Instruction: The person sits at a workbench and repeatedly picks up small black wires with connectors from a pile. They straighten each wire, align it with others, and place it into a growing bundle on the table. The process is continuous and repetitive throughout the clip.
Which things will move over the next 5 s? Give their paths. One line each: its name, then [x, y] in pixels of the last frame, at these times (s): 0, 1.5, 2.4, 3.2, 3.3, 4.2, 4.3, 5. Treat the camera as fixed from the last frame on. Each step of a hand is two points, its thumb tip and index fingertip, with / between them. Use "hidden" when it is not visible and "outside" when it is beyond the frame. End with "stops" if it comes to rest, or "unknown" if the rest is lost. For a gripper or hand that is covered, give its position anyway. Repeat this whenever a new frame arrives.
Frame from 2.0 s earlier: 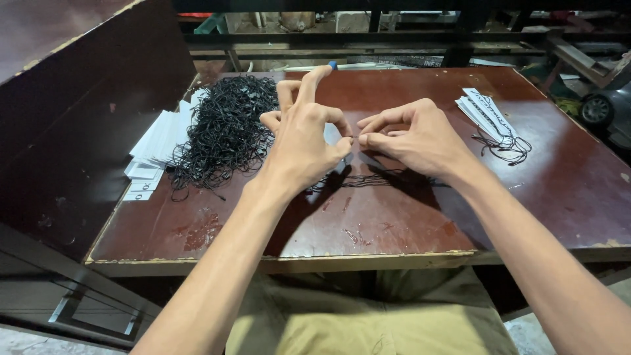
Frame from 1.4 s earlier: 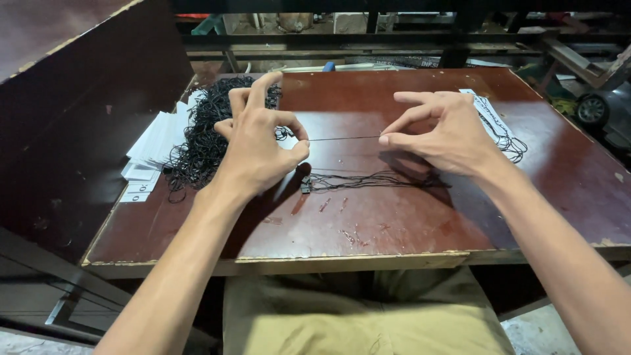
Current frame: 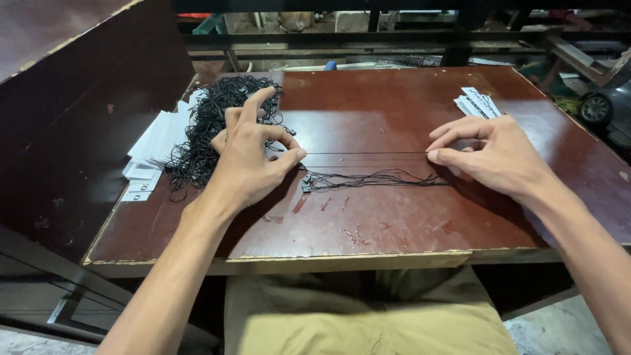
black wire with connector: [365, 153] [376, 174] [373, 173] hidden hidden hidden hidden hidden
black wire with connector: hidden hidden hidden hidden hidden [286, 131] [298, 129] [323, 138]
left hand: [305, 157]/[295, 163] [309, 173]/[305, 176] [298, 161]/[297, 170] [252, 137]/[259, 139] [249, 140]/[257, 142] [267, 151]/[264, 148] [270, 152]/[262, 150] [239, 155]/[243, 137]
right hand: [430, 157]/[431, 156] [449, 178]/[450, 185] [449, 171]/[446, 183] [341, 134]/[336, 124] [317, 130]/[312, 130] [293, 129]/[300, 133] [312, 126]/[318, 129] [385, 137]/[387, 141]

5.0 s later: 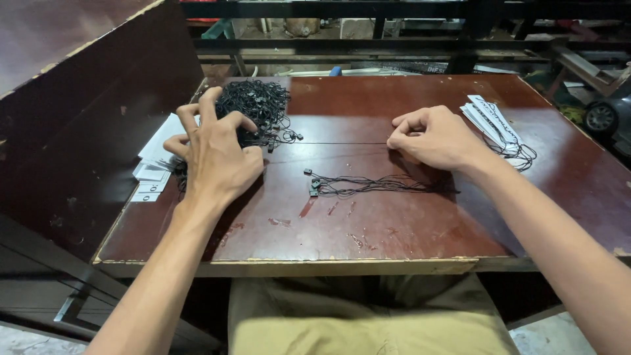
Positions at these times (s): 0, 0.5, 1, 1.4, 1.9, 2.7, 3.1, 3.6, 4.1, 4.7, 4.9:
black wire with connector: [330, 143] [323, 154] [283, 152] [292, 155] [302, 140] [306, 144] [309, 151] stops
left hand: [247, 158]/[251, 141] [266, 159]/[267, 149] [262, 156]/[266, 151] [254, 157]/[253, 152] [277, 150]/[278, 144] [272, 139]/[271, 143] [260, 137]/[261, 132] [266, 155]/[262, 151] [258, 136]/[269, 123] [221, 114]/[240, 118] [250, 131]/[254, 126]
right hand: [391, 142]/[393, 147] [375, 139]/[378, 136] [289, 150]/[290, 150] [293, 139]/[303, 147] [297, 126]/[302, 130] [317, 141]/[314, 148] [317, 143]/[315, 150] [316, 149]/[319, 152] [318, 148]/[319, 151] [320, 148]/[321, 152] [313, 144]/[315, 146]

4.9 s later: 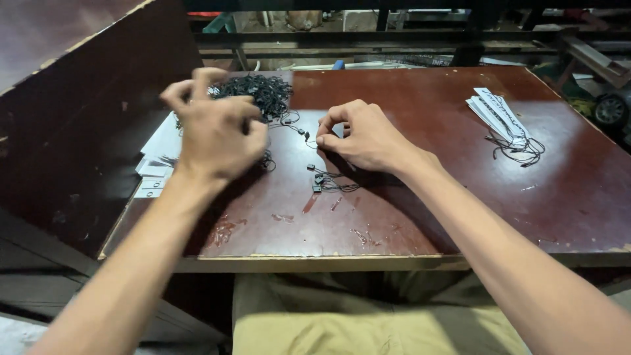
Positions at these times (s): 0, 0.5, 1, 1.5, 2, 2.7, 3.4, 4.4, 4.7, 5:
black wire with connector: [314, 145] [314, 147] [314, 143] [315, 143] [343, 161] [343, 161] [343, 161] [312, 147] [318, 142] [324, 139]
left hand: [253, 128]/[257, 122] [299, 148]/[295, 152] [305, 153]/[298, 154] [309, 154]/[300, 148] [307, 158]/[299, 125] [319, 167]/[306, 119] [323, 166]/[306, 119] [306, 154]/[302, 154] [298, 138]/[292, 138] [295, 142]/[290, 139]
right hand: [317, 140]/[318, 142] [320, 142]/[324, 147] [318, 136]/[326, 139] [320, 142]/[324, 143] [406, 152]/[400, 134] [432, 172]/[425, 153] [428, 177]/[417, 149] [322, 145]/[315, 138] [329, 148]/[331, 150] [330, 141]/[339, 142]

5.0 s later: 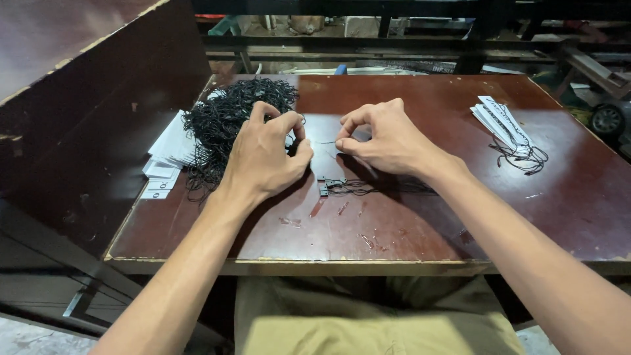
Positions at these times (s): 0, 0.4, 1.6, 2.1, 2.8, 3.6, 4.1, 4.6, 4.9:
black wire with connector: [332, 143] [318, 144] [347, 138] [360, 142] [369, 145] [390, 159] [392, 173] [398, 181] [395, 183]
left hand: [303, 145]/[297, 143] [313, 150]/[312, 141] [299, 144]/[295, 142] [302, 148]/[298, 146] [306, 146]/[301, 147] [328, 153]/[323, 159] [321, 171]/[324, 176] [321, 182]/[333, 184] [322, 184]/[332, 189]
right hand: [338, 145]/[346, 146] [327, 146]/[334, 148] [387, 144]/[398, 148] [414, 150]/[428, 156] [430, 151]/[430, 150] [457, 165]/[453, 169] [463, 177]/[460, 182] [470, 183]/[464, 190] [468, 187]/[458, 192]

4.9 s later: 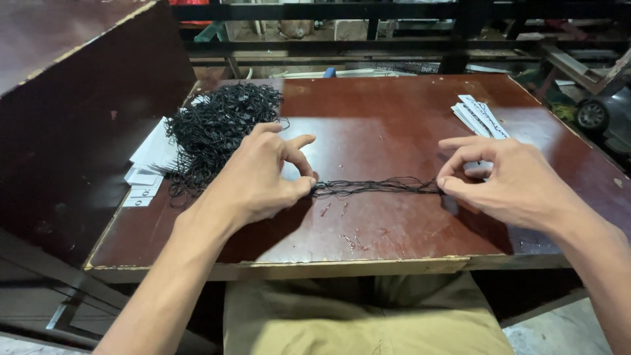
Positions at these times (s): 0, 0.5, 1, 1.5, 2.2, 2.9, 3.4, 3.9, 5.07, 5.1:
black wire with connector: hidden hidden [277, 147] [290, 150] [331, 134] [322, 133] [316, 129] [305, 139] [321, 140] [321, 140]
left hand: [304, 185]/[315, 189] [293, 166]/[301, 164] [270, 157]/[268, 137] [289, 156]/[290, 146] [327, 142]/[336, 137] [310, 137]/[319, 133] [308, 130]/[320, 126] [280, 125]/[293, 109] [319, 131]/[314, 119] [317, 130]/[312, 118]
right hand: [448, 184]/[439, 189] [437, 180]/[433, 183] [422, 172]/[423, 176] [412, 170]/[417, 172] [334, 143]/[333, 140] [322, 145]/[325, 146] [316, 143]/[322, 144] [323, 135]/[333, 118] [315, 152]/[317, 129] [316, 151]/[317, 131]

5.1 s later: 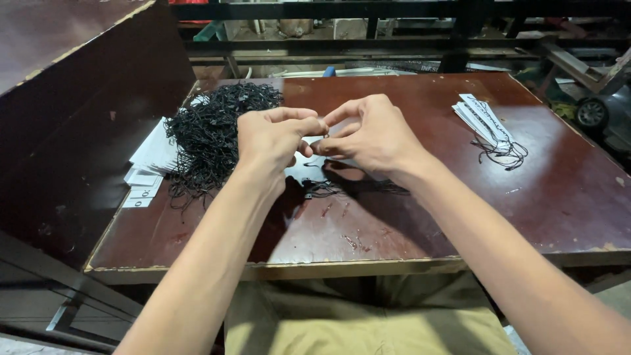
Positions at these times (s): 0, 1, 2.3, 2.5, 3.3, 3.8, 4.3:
black wire with connector: [321, 141] [348, 144] [339, 135] [340, 136] [344, 135] [338, 144] [340, 133]
left hand: [318, 131]/[313, 119] [342, 148]/[353, 139] [330, 139]/[342, 130] [334, 142]/[343, 136] [336, 138]/[342, 138] [336, 138]/[349, 132] [330, 135]/[339, 130]
right hand: [316, 152]/[317, 132] [354, 142]/[349, 134] [354, 135]/[343, 121] [354, 136]/[343, 120] [357, 142]/[352, 137] [348, 139]/[346, 137] [347, 137]/[341, 134]

